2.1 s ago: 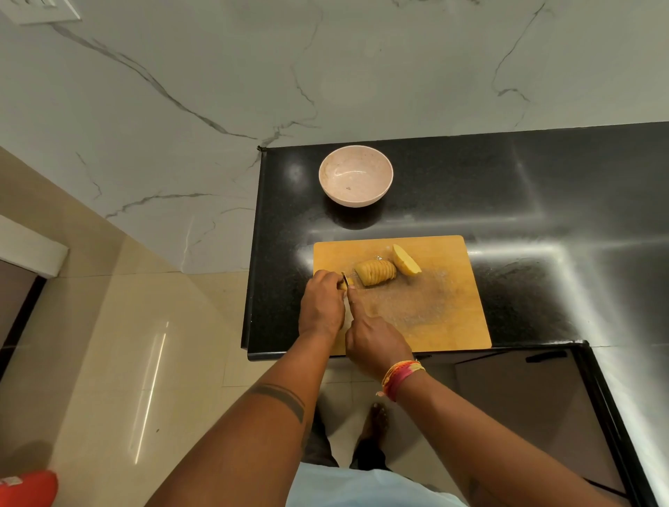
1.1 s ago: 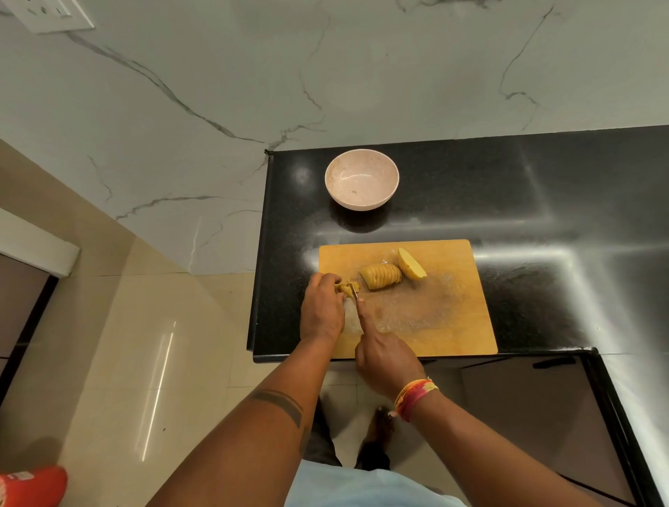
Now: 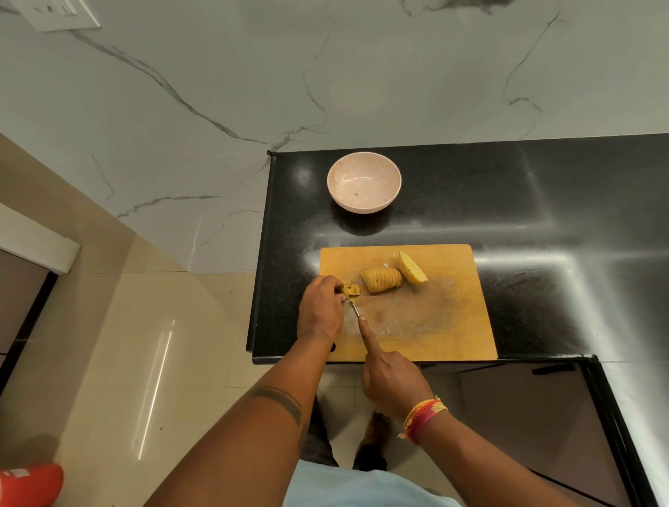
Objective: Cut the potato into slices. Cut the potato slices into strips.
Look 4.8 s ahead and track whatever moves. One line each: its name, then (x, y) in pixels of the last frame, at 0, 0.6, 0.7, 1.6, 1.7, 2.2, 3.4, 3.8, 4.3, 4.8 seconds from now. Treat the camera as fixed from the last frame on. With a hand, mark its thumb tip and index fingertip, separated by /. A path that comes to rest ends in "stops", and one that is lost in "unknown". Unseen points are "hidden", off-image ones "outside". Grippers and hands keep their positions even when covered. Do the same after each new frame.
small yellow-handled knife: (361, 319) (349, 302) (347, 301) (357, 309) (360, 313) (376, 309) (381, 283) (384, 286) stops
small bunch of potato end strips: (349, 290) (349, 288) (349, 288) (350, 290) (351, 291) (348, 290) hidden (344, 261) stops
left hand: (342, 293)/(341, 286) (338, 292)/(337, 286) (337, 291)/(337, 287) (334, 286)/(335, 283) (334, 283)/(335, 281) (349, 298)/(337, 279) (367, 274)/(364, 259) (373, 281)/(367, 265) (362, 281)/(364, 266) (373, 286)/(367, 270)
right hand: (369, 359)/(368, 309) (357, 335)/(353, 292) (356, 337)/(352, 292) (363, 344)/(361, 301) (361, 336)/(359, 295) (377, 340)/(380, 297) (378, 317)/(387, 274) (382, 320)/(391, 277) stops

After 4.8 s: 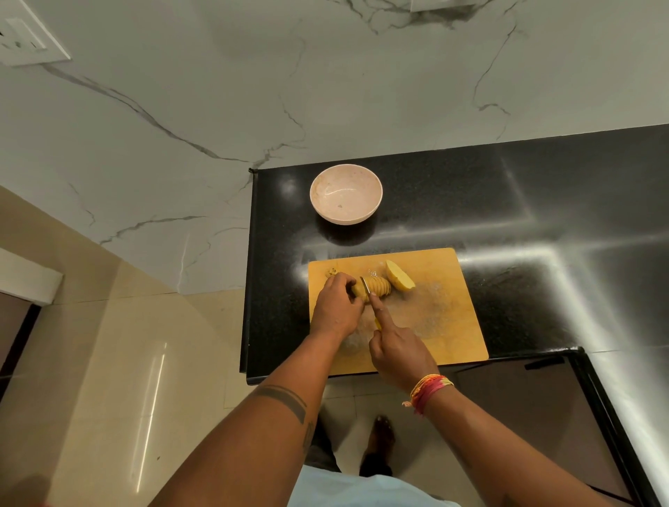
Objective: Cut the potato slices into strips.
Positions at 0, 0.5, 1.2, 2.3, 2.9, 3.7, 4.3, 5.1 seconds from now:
small yellow-handled knife: (372, 301) (365, 316) (356, 318) (355, 333) (357, 345) (343, 317) (348, 314) (348, 313)
pale potato slice: (359, 290) (352, 298) (342, 308) (341, 308) (342, 310) (337, 306) stops
left hand: (362, 297)/(355, 281) (357, 306)/(346, 279) (343, 313)/(336, 290) (343, 312)/(335, 291) (341, 314)/(334, 291) (337, 312)/(334, 297) (340, 314)/(335, 299) (333, 310)/(336, 296)
right hand: (376, 334)/(377, 291) (371, 353)/(370, 309) (360, 351)/(360, 307) (360, 379)/(362, 330) (365, 393)/(365, 340) (348, 349)/(347, 305) (363, 346)/(349, 304) (360, 345)/(351, 301)

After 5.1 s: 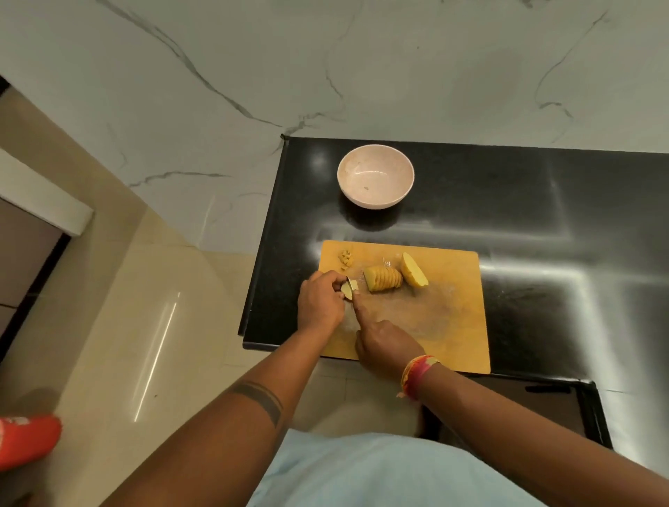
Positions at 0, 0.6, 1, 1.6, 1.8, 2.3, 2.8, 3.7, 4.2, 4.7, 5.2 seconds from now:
small yellow-handled knife: (354, 298) (355, 298) (361, 313) (363, 321) (364, 327) (353, 300) (350, 299) (382, 313) (376, 306) (368, 304) (359, 296)
left hand: (340, 292)/(345, 279) (345, 289)/(346, 279) (345, 283)/(345, 278) (345, 284)/(341, 282) (343, 284)/(341, 283) (340, 283)/(339, 282) (339, 282)/(339, 282) (356, 285)/(339, 276) (349, 290)/(352, 268) (346, 289)/(345, 264) (346, 289)/(347, 269)
right hand: (360, 332)/(359, 287) (360, 331)/(359, 288) (367, 357)/(366, 308) (368, 362)/(369, 314) (369, 368)/(370, 320) (355, 334)/(357, 289) (351, 329)/(354, 287) (384, 346)/(384, 300) (377, 334)/(378, 290) (368, 338)/(371, 291) (360, 329)/(363, 285)

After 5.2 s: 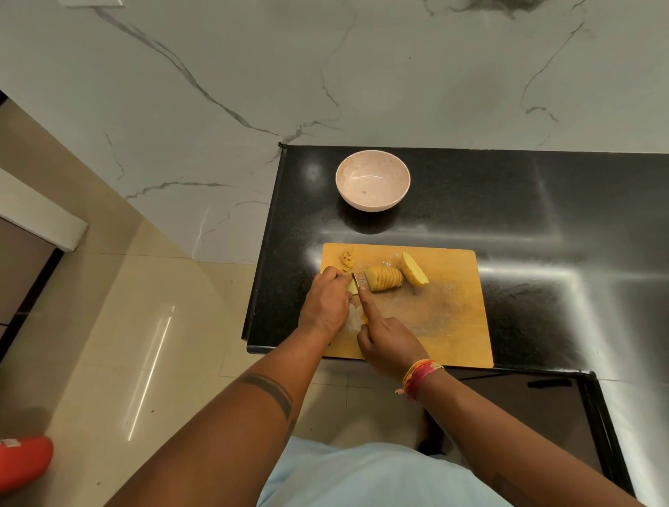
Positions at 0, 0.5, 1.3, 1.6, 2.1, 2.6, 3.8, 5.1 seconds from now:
small yellow-handled knife: (362, 295) (360, 299) (358, 300) (353, 292) (357, 303) (359, 301) (358, 311) (364, 281)
pale potato slice: (352, 286) (353, 286) (351, 286) (349, 285) (351, 286) (348, 286) (352, 285) (355, 266)
left hand: (348, 289)/(348, 270) (348, 288)/(348, 271) (344, 290)/(343, 273) (345, 289)/(342, 274) (345, 288)/(342, 272) (344, 294)/(342, 275) (341, 286)/(340, 278) (350, 269)/(349, 252)
right hand: (363, 327)/(365, 284) (361, 332)/(363, 289) (361, 333)/(362, 290) (356, 323)/(357, 283) (359, 341)/(361, 296) (362, 338)/(363, 293) (363, 352)/(365, 305) (360, 312)/(371, 272)

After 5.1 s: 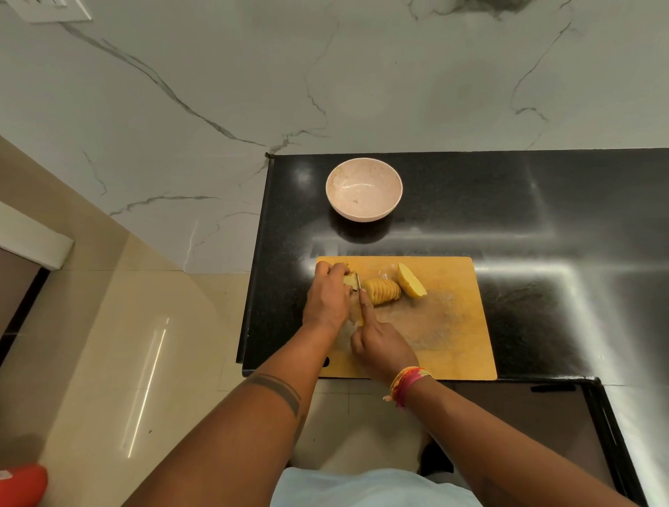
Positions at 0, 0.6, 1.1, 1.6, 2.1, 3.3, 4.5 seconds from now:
small yellow-handled knife: (361, 297) (386, 303) (380, 309) (366, 322) (361, 330) (364, 342) (355, 329)
pale potato slice: (369, 292) (369, 291) (369, 291) (349, 311) stops
left hand: (346, 284)/(344, 266) (375, 292)/(373, 277) (369, 293)/(368, 280) (347, 316)/(344, 301) (349, 319)/(341, 294) (347, 320)/(340, 296) (343, 320)/(339, 299)
right hand: (359, 330)/(368, 287) (382, 338)/(391, 293) (379, 343)/(386, 297) (367, 358)/(370, 311) (364, 363)/(367, 315) (368, 387)/(372, 336) (359, 365)/(360, 320)

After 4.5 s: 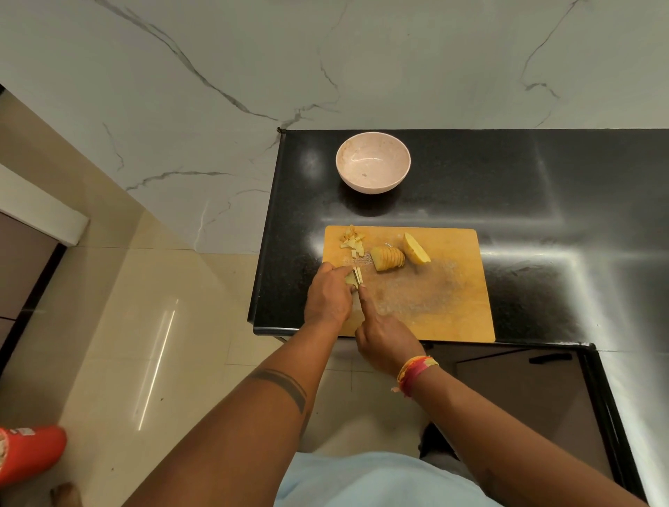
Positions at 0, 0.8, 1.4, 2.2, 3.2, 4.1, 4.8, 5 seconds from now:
small yellow-handled knife: (361, 290) (356, 285) (362, 302) (352, 284) (377, 293) (369, 293) stops
left hand: (349, 283)/(346, 264) (347, 282)/(344, 268) (349, 284)/(346, 269) (341, 279)/(342, 273) (367, 281)/(346, 264) (349, 278)/(351, 257) (352, 277)/(356, 255) (353, 278)/(357, 256)
right hand: (363, 323)/(366, 281) (360, 313)/(360, 274) (366, 345)/(368, 297) (356, 313)/(355, 274) (378, 323)/(380, 280) (370, 325)/(375, 281) (373, 321)/(375, 278) (370, 320)/(372, 277)

